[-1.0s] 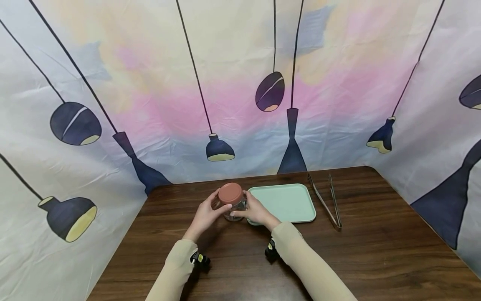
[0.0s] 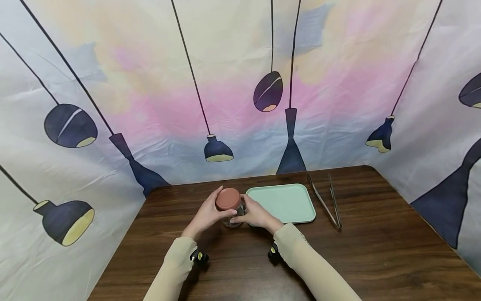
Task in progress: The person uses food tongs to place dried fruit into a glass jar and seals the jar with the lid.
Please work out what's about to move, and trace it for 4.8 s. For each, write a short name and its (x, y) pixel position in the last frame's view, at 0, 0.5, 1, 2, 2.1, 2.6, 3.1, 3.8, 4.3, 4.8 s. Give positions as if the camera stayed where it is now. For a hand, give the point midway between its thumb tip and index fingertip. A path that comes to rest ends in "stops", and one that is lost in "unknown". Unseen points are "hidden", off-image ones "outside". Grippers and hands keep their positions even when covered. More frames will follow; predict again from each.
left hand: (223, 198) (225, 197) (224, 199) (222, 205) (221, 207) (219, 206) (223, 200) (213, 204) (224, 200) (222, 200)

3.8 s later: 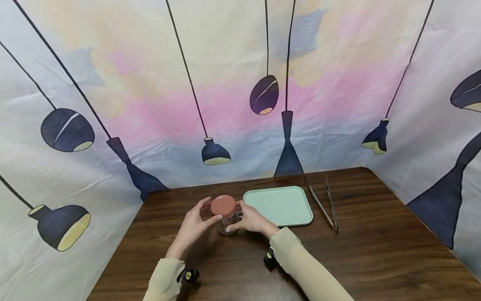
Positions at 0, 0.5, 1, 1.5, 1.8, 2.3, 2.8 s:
left hand: (210, 207) (221, 202) (219, 203) (216, 206) stops

